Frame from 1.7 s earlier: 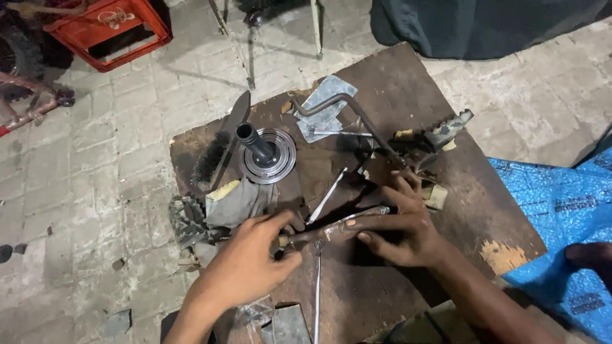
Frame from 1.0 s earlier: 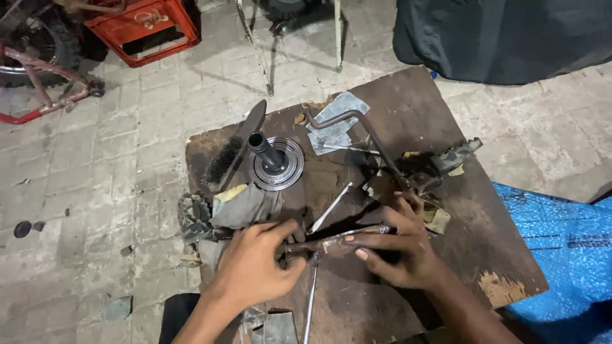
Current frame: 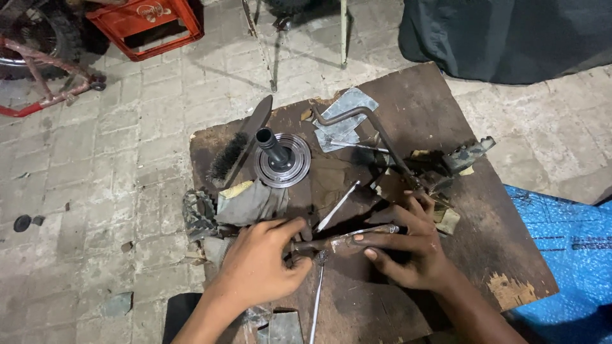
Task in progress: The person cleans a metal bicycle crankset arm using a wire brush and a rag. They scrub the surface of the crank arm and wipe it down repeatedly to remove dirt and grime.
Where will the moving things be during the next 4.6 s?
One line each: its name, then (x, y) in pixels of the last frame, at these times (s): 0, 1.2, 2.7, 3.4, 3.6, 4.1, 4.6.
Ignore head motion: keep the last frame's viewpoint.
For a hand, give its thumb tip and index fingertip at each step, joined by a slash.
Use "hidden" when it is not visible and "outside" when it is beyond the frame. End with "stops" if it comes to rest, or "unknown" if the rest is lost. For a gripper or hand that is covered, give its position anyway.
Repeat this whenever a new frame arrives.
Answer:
left hand: (309, 259)/(304, 219) (323, 260)/(310, 225) (320, 262)/(313, 229) (317, 259)/(312, 226) (317, 258)/(311, 227) (316, 258)/(308, 223) (318, 257)/(309, 222)
right hand: (368, 250)/(359, 241) (369, 250)/(361, 241) (387, 261)/(368, 242) (395, 260)/(375, 242) (387, 266)/(371, 243) (410, 237)/(405, 232) (382, 239)/(391, 223)

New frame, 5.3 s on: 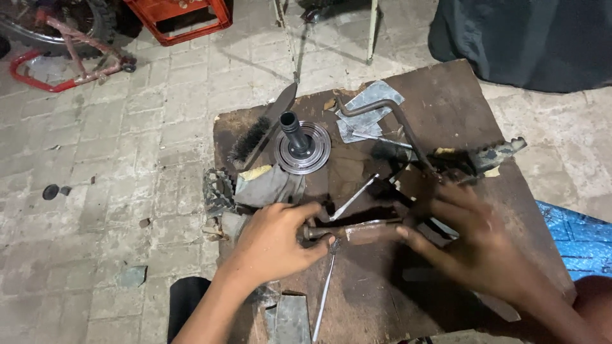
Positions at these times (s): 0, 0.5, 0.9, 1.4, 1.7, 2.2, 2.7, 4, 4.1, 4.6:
right hand: (407, 236)/(417, 215) (404, 240)/(392, 233) (413, 261)/(385, 237) (408, 261)/(373, 237) (411, 259)/(377, 237) (414, 259)/(379, 235) (413, 258)/(377, 237) (418, 255)/(379, 233) (425, 253)/(391, 236) (411, 265)/(366, 239)

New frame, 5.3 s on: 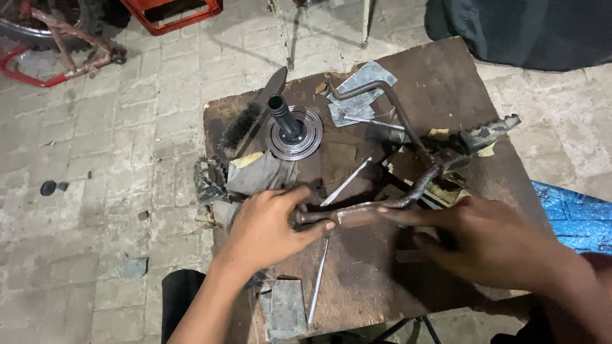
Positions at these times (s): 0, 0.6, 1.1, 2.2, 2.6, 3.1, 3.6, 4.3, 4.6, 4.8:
right hand: (419, 241)/(375, 213) (388, 249)/(350, 221) (387, 250)/(358, 224) (400, 245)/(371, 223) (407, 244)/(378, 221) (384, 251)/(357, 223) (394, 247)/(369, 224) (382, 250)/(351, 221) (410, 248)/(375, 221) (390, 250)/(365, 225)

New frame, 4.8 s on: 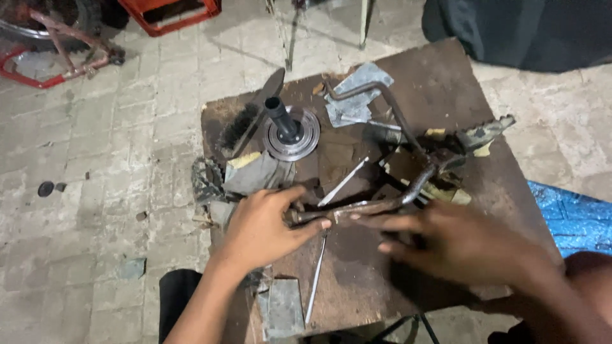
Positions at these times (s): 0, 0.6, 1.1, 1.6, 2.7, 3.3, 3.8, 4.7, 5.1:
right hand: (386, 253)/(361, 228) (399, 245)/(369, 225) (381, 255)/(352, 222) (396, 251)/(374, 227) (385, 252)/(357, 223) (402, 251)/(371, 228) (411, 249)/(386, 234) (395, 258)/(361, 224) (387, 262)/(352, 221)

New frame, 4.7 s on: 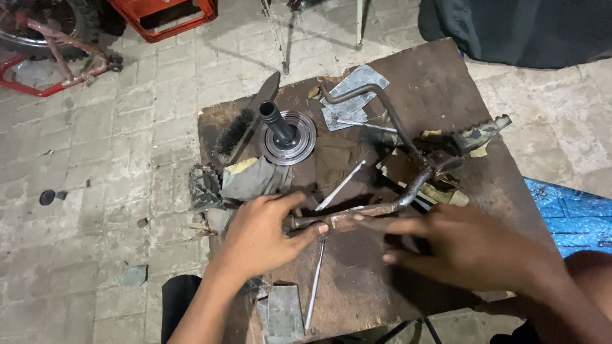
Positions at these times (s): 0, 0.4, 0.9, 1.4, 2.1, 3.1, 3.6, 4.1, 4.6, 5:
right hand: (393, 260)/(359, 227) (385, 264)/(350, 224) (382, 264)/(350, 231) (402, 258)/(379, 232) (394, 249)/(360, 219) (383, 223)/(384, 189) (357, 230)/(365, 213) (362, 230)/(364, 207) (351, 235)/(375, 212) (358, 234)/(368, 202)

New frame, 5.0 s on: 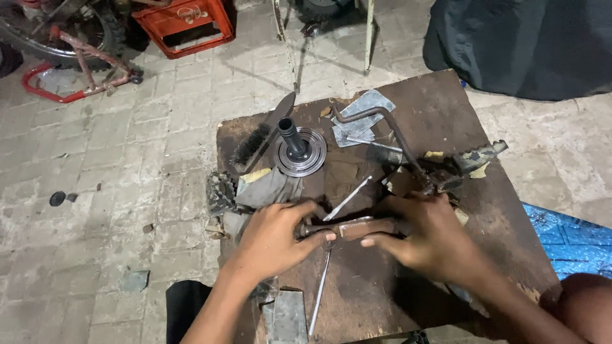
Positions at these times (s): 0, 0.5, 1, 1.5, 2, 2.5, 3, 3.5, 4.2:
right hand: (364, 242)/(373, 214) (353, 243)/(379, 229) (358, 247)/(376, 221) (362, 245)/(374, 226) (346, 249)/(372, 221) (349, 244)/(375, 231) (350, 247)/(369, 225) (339, 244)/(371, 223) (339, 249)/(375, 226)

